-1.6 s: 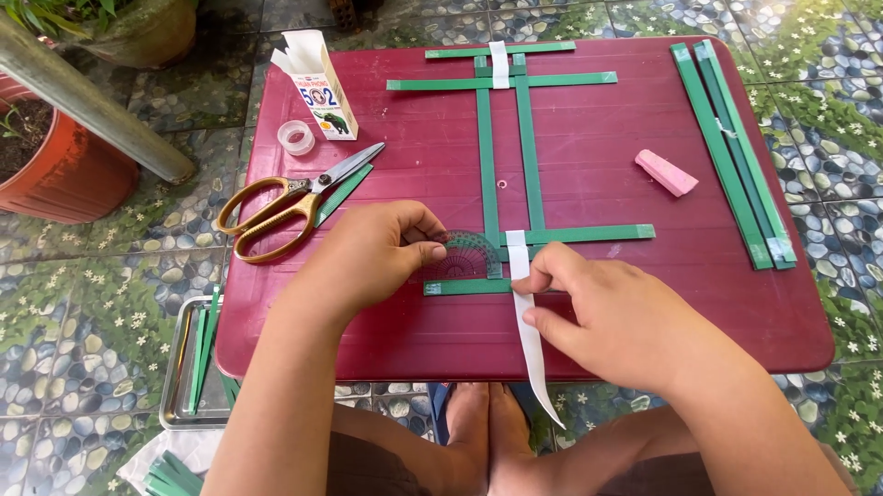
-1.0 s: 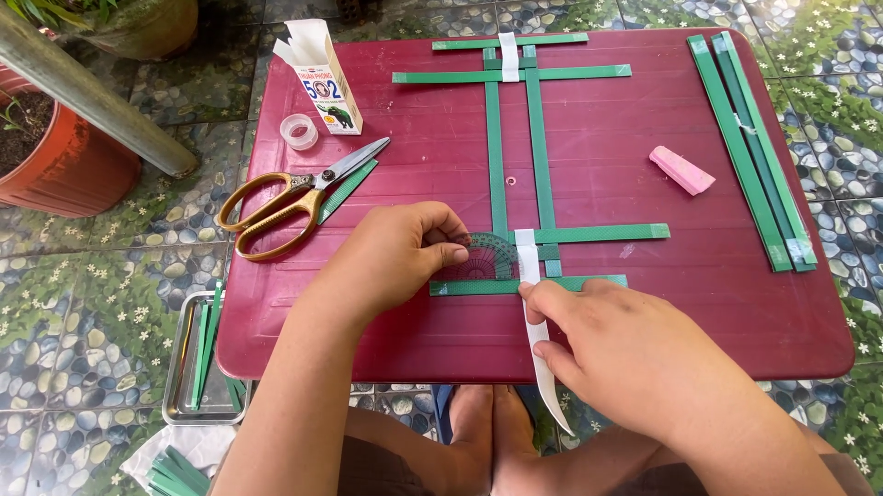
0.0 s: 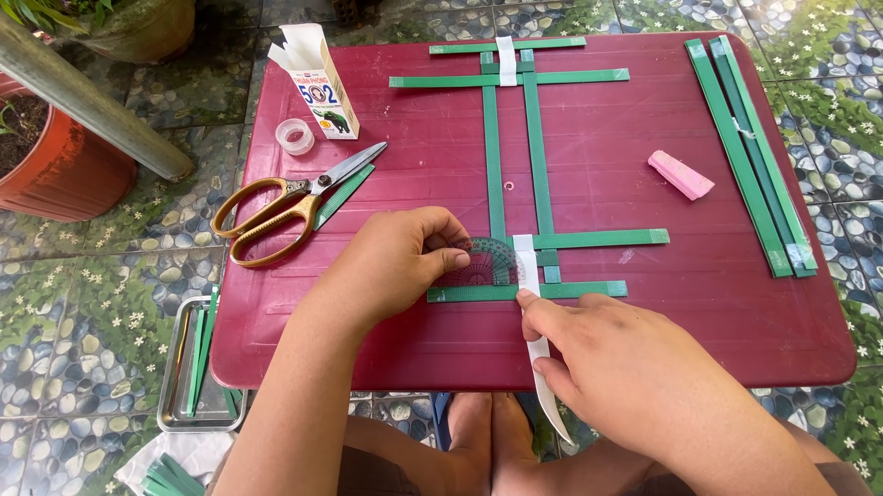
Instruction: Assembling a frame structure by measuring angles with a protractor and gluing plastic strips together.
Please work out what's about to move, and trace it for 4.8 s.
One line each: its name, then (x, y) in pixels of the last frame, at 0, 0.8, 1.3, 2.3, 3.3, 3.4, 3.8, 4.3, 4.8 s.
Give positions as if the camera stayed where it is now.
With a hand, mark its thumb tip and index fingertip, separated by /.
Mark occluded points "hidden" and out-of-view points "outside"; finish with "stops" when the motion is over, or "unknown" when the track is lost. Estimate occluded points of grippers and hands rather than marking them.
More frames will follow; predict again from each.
right hand: (537, 355)/(528, 304) (540, 359)/(531, 320) (540, 362)/(538, 337) (544, 356)/(546, 352) (545, 357)/(549, 356) (547, 355)/(551, 356) (622, 292)/(610, 272) (611, 306)/(606, 278) (605, 305)/(601, 277)

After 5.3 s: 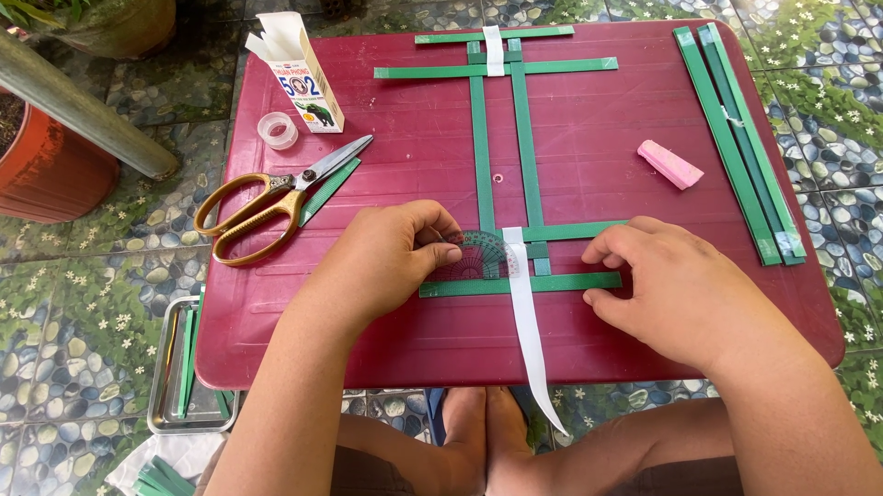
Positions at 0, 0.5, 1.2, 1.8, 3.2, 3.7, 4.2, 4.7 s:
clear plastic protractor: (475, 256) (476, 255) (475, 252) (474, 252) (474, 250) (546, 228) (593, 244) (595, 244)
left hand: (455, 253)/(458, 244) (458, 252)/(458, 243) (456, 249)/(459, 239) (456, 248)/(459, 239) (450, 245)/(453, 240) (523, 227)/(524, 216) (564, 240)/(567, 229) (569, 241)/(573, 231)
right hand: (595, 295)/(591, 270) (539, 315)/(546, 306) (532, 324)/(540, 310) (528, 322)/(526, 305) (546, 377)/(525, 297) (540, 373)/(525, 294) (545, 389)/(525, 286) (551, 383)/(526, 278)

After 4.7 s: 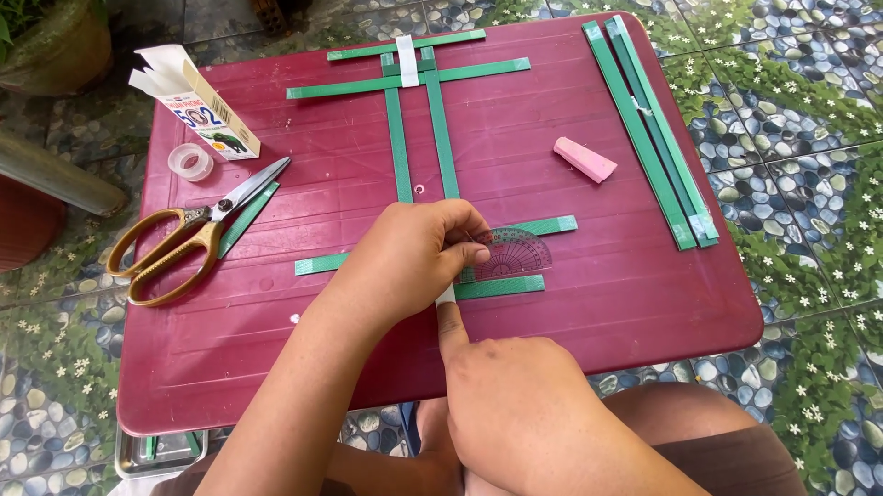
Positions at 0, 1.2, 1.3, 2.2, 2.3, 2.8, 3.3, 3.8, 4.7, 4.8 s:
clear plastic protractor: (508, 254) (472, 237) (471, 236) (367, 306) (356, 335) (362, 366) (364, 367) (365, 369) (378, 374) (379, 374)
left hand: (481, 253)/(486, 242) (441, 239)/(441, 240) (441, 239)/(441, 239) (340, 263)/(343, 280) (359, 262)/(362, 290) (372, 303)/(391, 300) (372, 306)/(393, 305) (375, 305)/(396, 304) (391, 308)/(410, 299) (396, 307)/(412, 299)
right hand: (475, 398)/(448, 293) (461, 369)/(452, 309) (460, 372)/(451, 309) (475, 369)/(460, 330) (473, 364)/(456, 326) (471, 367)/(450, 311) (471, 365)/(447, 307) (474, 373)/(450, 314) (469, 372)/(453, 312) (467, 371)/(452, 317)

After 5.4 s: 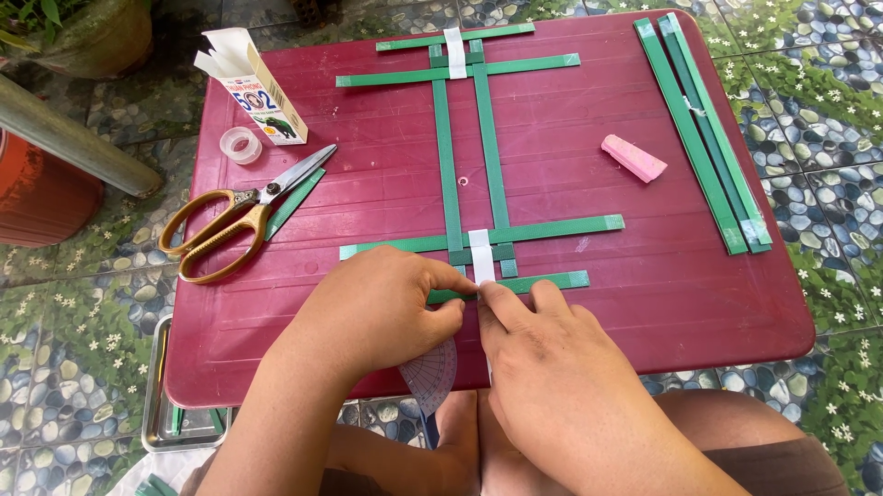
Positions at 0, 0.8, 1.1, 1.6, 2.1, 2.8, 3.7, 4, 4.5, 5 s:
clear plastic protractor: (429, 369) (405, 356) (404, 354) (402, 353) (408, 357) (421, 325) (402, 209) (429, 149) (426, 217) (495, 237)
left hand: (451, 307)/(476, 297) (427, 295)/(436, 291) (431, 297)/(440, 292) (431, 296)/(444, 292) (431, 306)/(444, 295) (452, 253)/(437, 265) (375, 173)/(393, 184) (404, 149)/(399, 111) (391, 214)/(419, 179) (483, 226)/(487, 218)
right hand: (504, 364)/(490, 315) (500, 366)/(486, 332) (499, 369)/(487, 329) (490, 379)/(484, 329) (503, 383)/(487, 327) (503, 387)/(492, 338) (505, 391)/(489, 325) (490, 402)/(500, 377) (487, 407)/(483, 330) (486, 413)/(483, 329)

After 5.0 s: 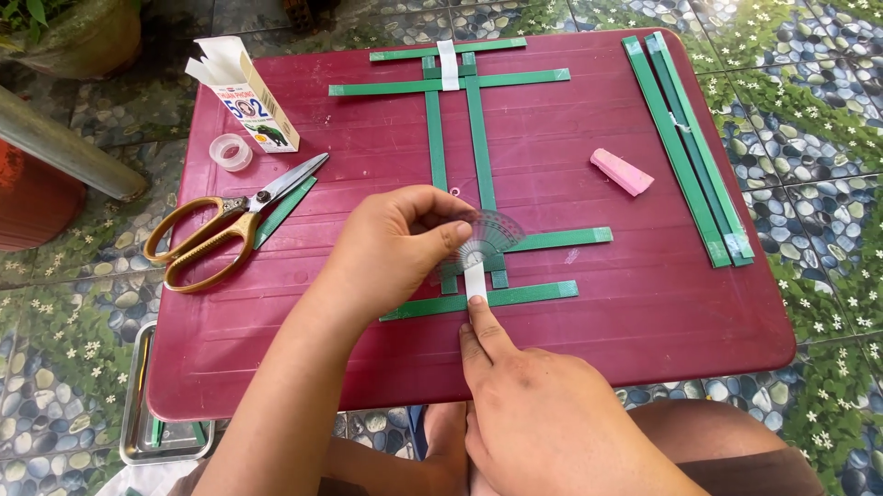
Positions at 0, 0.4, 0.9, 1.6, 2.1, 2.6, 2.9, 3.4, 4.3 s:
clear plastic protractor: (480, 241) (532, 264) stops
left hand: (468, 230)/(472, 222) (520, 252)/(535, 242) (526, 251)/(533, 239) stops

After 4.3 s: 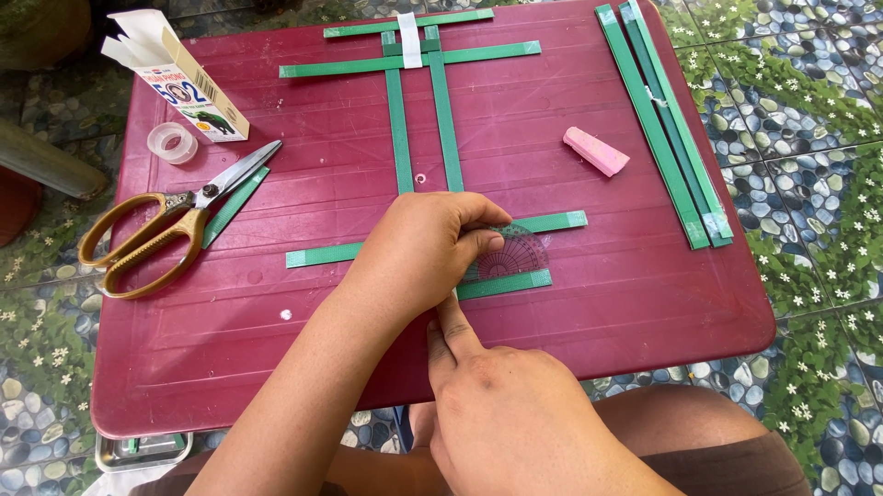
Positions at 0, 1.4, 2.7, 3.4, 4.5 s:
clear plastic protractor: (508, 254) (386, 269) (387, 268) (389, 269) (500, 255)
left hand: (498, 238)/(506, 221) (384, 260)/(395, 244) (383, 258)/(397, 239) (385, 259)/(399, 239) (492, 241)/(504, 226)
right hand: (447, 418)/(440, 327) (433, 413)/(433, 327) (431, 412)/(431, 326) (430, 411)/(433, 327) (435, 419)/(434, 322)

